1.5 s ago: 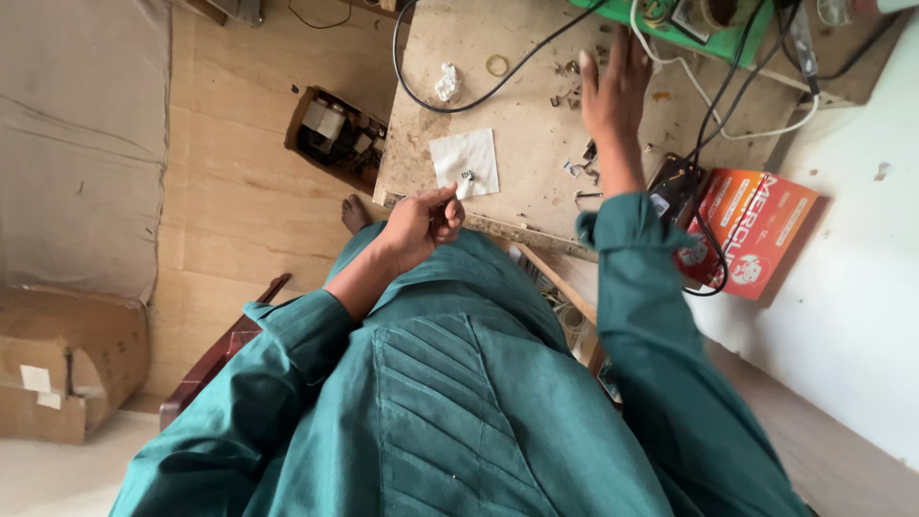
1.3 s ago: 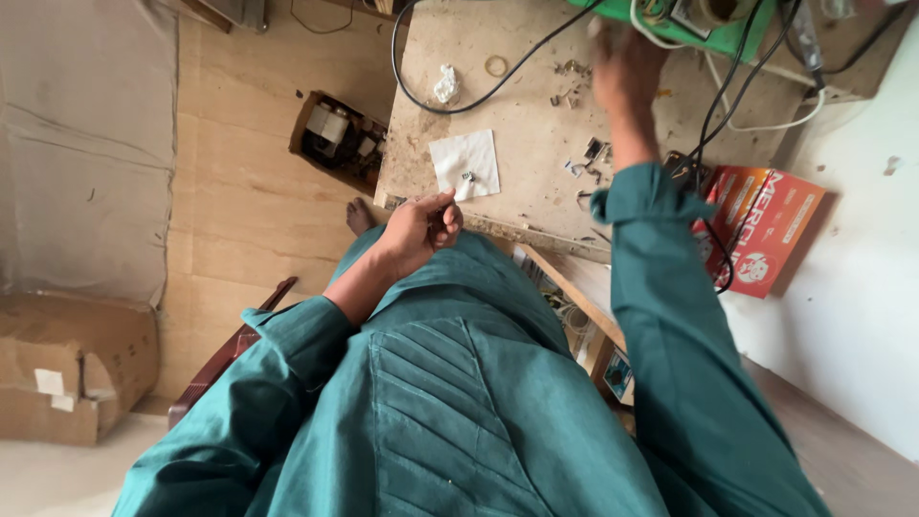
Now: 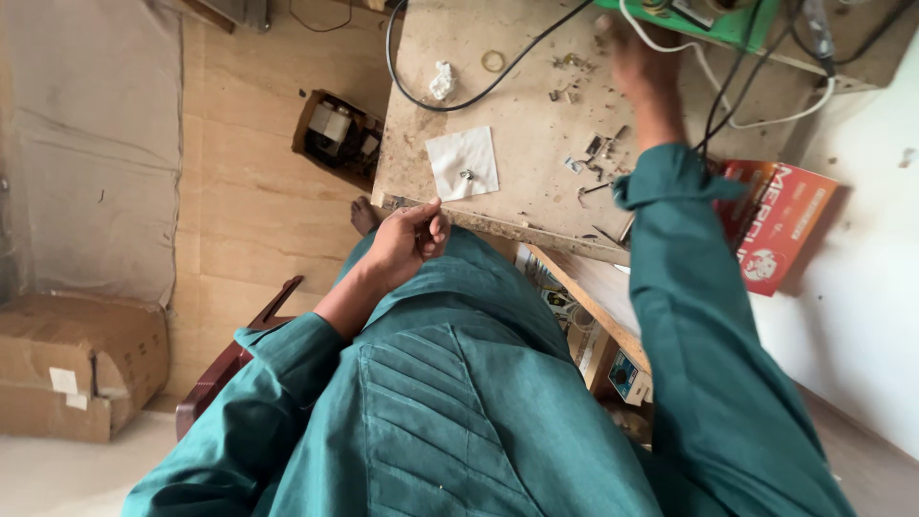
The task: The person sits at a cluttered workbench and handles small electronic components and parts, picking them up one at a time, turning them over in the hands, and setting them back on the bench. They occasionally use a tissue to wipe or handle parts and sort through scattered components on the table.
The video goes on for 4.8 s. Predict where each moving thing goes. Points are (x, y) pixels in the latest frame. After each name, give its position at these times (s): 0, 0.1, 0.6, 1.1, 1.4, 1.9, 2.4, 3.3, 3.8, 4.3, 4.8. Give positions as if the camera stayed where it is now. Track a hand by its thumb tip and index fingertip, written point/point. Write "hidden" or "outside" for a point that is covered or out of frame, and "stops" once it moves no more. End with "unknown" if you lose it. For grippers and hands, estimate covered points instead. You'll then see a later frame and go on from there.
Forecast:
small clear plastic piece: hidden hidden hidden hidden (595, 103) (595, 103) (595, 103) (595, 103) (583, 126) (571, 147) (602, 147)
thin flat metal strip: hidden hidden (615, 47) (591, 58) (575, 65) stops
left hand: (432, 200)/(428, 230) (438, 197)/(433, 227) (433, 194)/(427, 224) (440, 178)/(433, 207) (440, 179)/(431, 208) (425, 178)/(417, 208) (419, 181)/(413, 211) (427, 179)/(421, 209) (447, 176)/(440, 205) (451, 177)/(445, 206) (486, 165)/(488, 191)

